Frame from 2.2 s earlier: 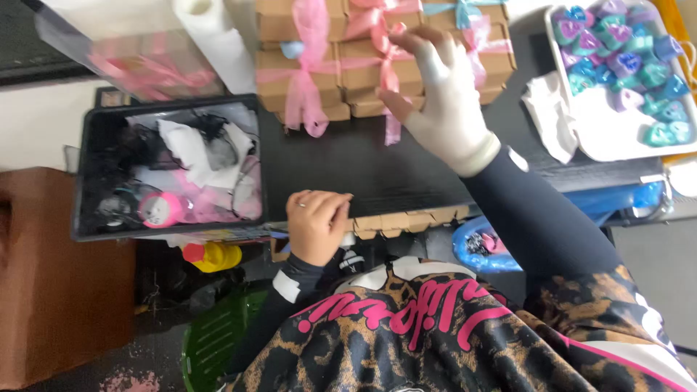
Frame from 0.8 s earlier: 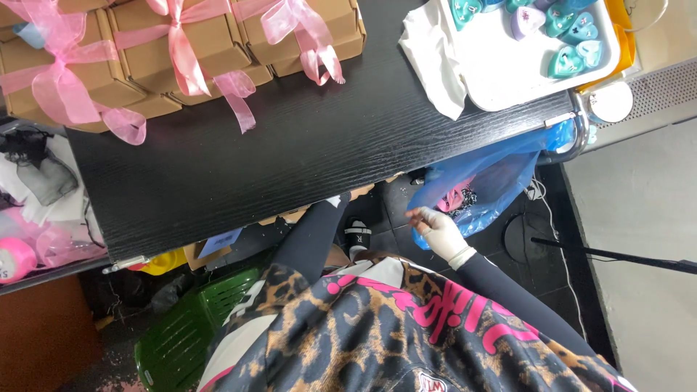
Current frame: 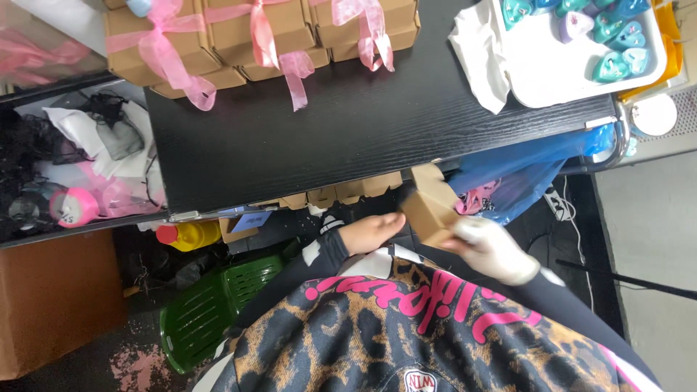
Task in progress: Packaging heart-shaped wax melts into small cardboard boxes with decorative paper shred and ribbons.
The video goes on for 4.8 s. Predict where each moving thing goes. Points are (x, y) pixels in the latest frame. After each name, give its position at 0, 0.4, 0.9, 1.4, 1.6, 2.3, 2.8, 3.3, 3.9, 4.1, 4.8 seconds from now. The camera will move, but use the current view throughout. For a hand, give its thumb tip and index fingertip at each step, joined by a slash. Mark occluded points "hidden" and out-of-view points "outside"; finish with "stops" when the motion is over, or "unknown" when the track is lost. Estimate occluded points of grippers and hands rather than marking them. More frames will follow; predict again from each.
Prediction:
open brown cardboard box: (431, 207) (517, 220) (371, 92) stops
bunch of black and white paper shred: hidden hidden hidden hidden hidden (425, 195) (408, 203) (430, 195) (421, 190) (420, 188) (486, 174)
blue plastic bag: (506, 180) (506, 180) (506, 180) (506, 180) (506, 180) (494, 181) (504, 174) (510, 169) (498, 166) stops
left hand: (402, 215)/(418, 216) (358, 242)/(378, 226) (335, 166)/(335, 155) (379, 195)/(384, 191) (409, 202)/(417, 197) (416, 194)/(411, 180) (411, 207)/(418, 185) (411, 198)/(415, 174) (406, 202)/(401, 187) (402, 203)/(398, 189) (395, 198)/(394, 195)
right hand: (447, 247)/(452, 240) (571, 255)/(572, 226) (379, 161)/(366, 154) (492, 163)/(513, 153) (452, 215)/(463, 196) (421, 210)/(411, 197) (410, 216)/(397, 192) (454, 194)/(446, 185) (432, 195)/(425, 171) (426, 190)/(424, 180) (493, 164)/(485, 161)

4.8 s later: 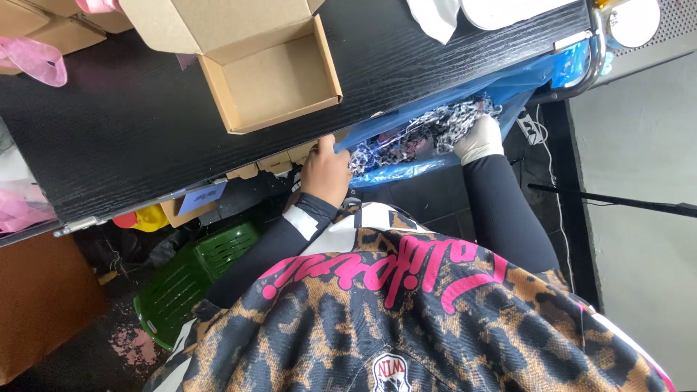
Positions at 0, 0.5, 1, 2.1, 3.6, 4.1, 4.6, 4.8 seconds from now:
bunch of black and white paper shred: (449, 125) (395, 153) (477, 124) (439, 155) (409, 167) (478, 163) (447, 171) (410, 179)
blue plastic bag: (441, 120) (449, 115) (440, 117) (450, 116) (452, 123) (442, 124) (469, 109) (461, 141)
left hand: (344, 167)/(342, 164) (377, 185)/(362, 144) (345, 156)/(335, 149) (381, 187)/(371, 173) (367, 176)/(365, 170) (359, 173)/(368, 145) (386, 168)/(387, 152) (350, 151)/(397, 156)
right hand: (455, 113)/(447, 110) (411, 122)/(391, 123) (511, 93)/(496, 90) (425, 157)/(416, 155) (391, 159)/(380, 153) (502, 131)/(491, 158) (460, 150)/(450, 161) (431, 182)/(409, 173)

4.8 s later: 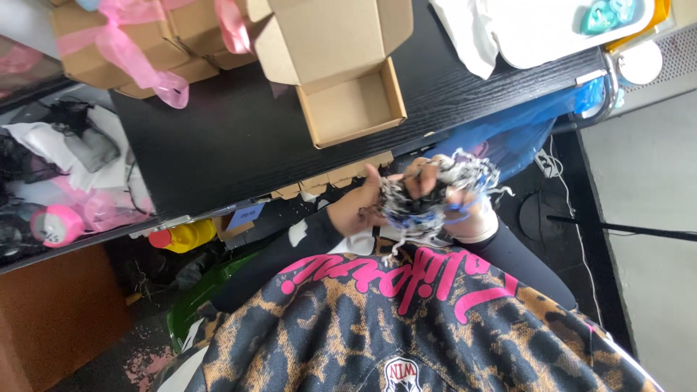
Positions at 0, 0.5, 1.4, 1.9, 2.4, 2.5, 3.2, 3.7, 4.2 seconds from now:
bunch of black and white paper shred: (430, 196) (325, 188) (300, 231) (301, 173) (317, 179) (326, 179) (362, 110) (340, 108) (341, 119)
left hand: (374, 170)/(416, 176) (327, 219)/(340, 152) (288, 172)/(314, 167) (246, 152)/(302, 110) (261, 138)/(304, 79) (274, 135)/(332, 92) (387, 131)/(380, 65) (344, 161)/(323, 136) (343, 181)/(316, 147)
right hand: (452, 196)/(431, 189) (340, 211)/(329, 168) (272, 222)/(248, 194) (306, 291)/(266, 225) (324, 204)/(321, 176) (327, 225)/(322, 170) (386, 166)/(398, 119) (371, 163)/(367, 111) (379, 177)/(377, 123)

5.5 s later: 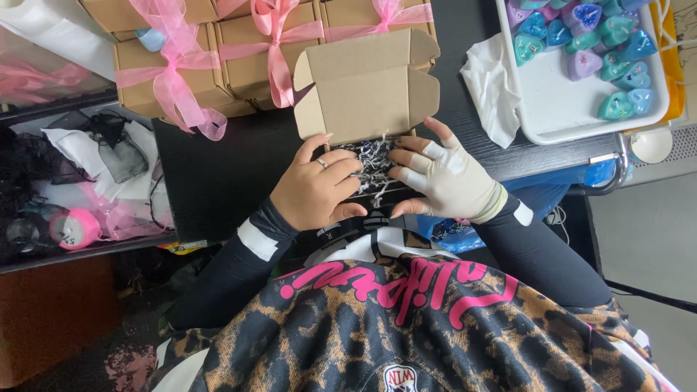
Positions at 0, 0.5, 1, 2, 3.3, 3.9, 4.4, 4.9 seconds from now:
bunch of black and white paper shred: (372, 166) (372, 161) (375, 157) (381, 156) (370, 150) stops
white wiping tissue: (492, 89) (492, 89) (492, 89) (492, 89) (492, 89) (490, 186) (502, 114) (521, 119)
teal heart-shaped wax melt: (528, 48) (528, 48) (528, 48) (528, 48) (528, 48) (528, 48) (528, 48) (541, 65)
left hand: (370, 215)/(354, 187) (377, 222)/(370, 191) (375, 202)/(385, 192) (372, 198)/(365, 183) (369, 185)/(364, 167) (366, 190)/(355, 156) (360, 189)/(349, 154) (369, 190)/(363, 161)
right hand: (393, 216)/(396, 172) (384, 179)/(395, 157) (395, 178)/(395, 150) (399, 217)/(407, 177) (453, 133)/(475, 98) (493, 132)/(493, 130) (495, 55)/(534, 66) (519, 76)/(550, 72)

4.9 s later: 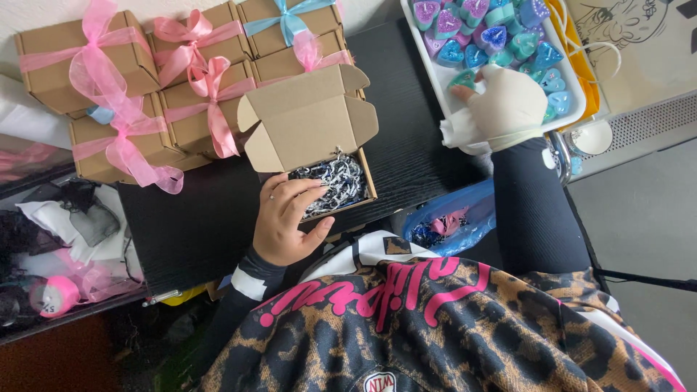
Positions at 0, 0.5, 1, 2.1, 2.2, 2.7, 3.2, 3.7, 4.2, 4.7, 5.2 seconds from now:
white wiping tissue: (458, 131) (448, 129) (396, 259) (310, 234) (313, 234) (314, 217) (304, 253) (314, 202) (320, 219) (375, 233) (478, 131)
teal heart-shaped wax melt: (462, 83) (464, 86) (365, 217) hidden hidden (335, 228) (302, 202) (330, 219) (339, 224) (282, 224) (270, 217)
left hand: (332, 216)/(321, 190) (329, 215)/(322, 193) (343, 236)/(335, 208) (341, 231)/(323, 197) (340, 233)/(321, 199) (335, 225)/(321, 197) (303, 215)/(303, 189) (337, 225)/(331, 209) (344, 246)/(342, 207) (317, 240)/(287, 211) (287, 226)/(266, 206)
right hand: (455, 91)/(481, 84) (447, 91)/(480, 75) (373, 234)/(361, 191) (357, 244)/(341, 199) (360, 246)/(345, 202) (346, 233)/(342, 199) (348, 239)/(327, 222) (363, 219)/(338, 207) (368, 215)/(344, 223) (404, 202)/(391, 218) (476, 97)/(511, 96)

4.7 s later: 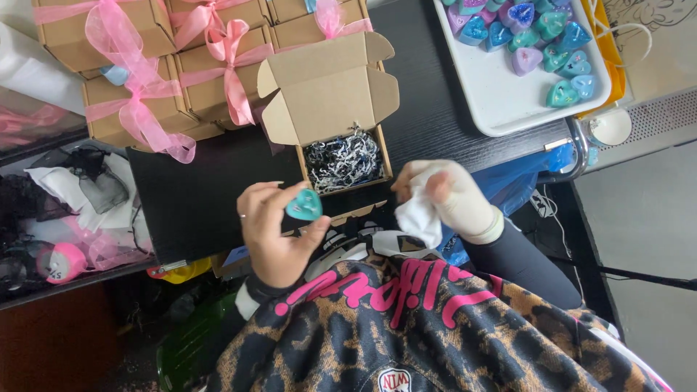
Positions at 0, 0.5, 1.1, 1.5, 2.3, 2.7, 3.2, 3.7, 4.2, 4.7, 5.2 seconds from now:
white wiping tissue: (419, 216) (504, 117) (505, 114) (422, 199) (385, 182) (355, 216) (366, 217) (363, 201) (357, 215) (365, 232) (351, 230)
teal heart-shaped wax melt: (304, 205) (287, 198) (285, 196) (284, 196) (268, 201) stops
lavender heart-shaped wax melt: (526, 61) (526, 61) (523, 70) (397, 165) (332, 242) (336, 236) (341, 241) (341, 230) (336, 238) (316, 232) (357, 255)
left hand: (335, 223)/(306, 192) (302, 208)/(282, 186) (297, 207)/(276, 180) (292, 203)/(278, 182) (325, 232)/(337, 212) (323, 227)/(323, 194) (336, 241)/(343, 211) (334, 236)/(337, 212) (351, 247)/(341, 221) (326, 236)/(312, 213) (366, 254)/(361, 236)
right hand: (430, 188)/(412, 204) (505, 82)/(542, 83) (510, 82)/(539, 81) (407, 175)/(426, 152) (388, 174)/(390, 161) (347, 249)/(351, 220) (359, 246)/(354, 215) (362, 229)/(354, 196) (358, 244)/(338, 201) (373, 250)/(348, 232) (393, 238)/(351, 235)

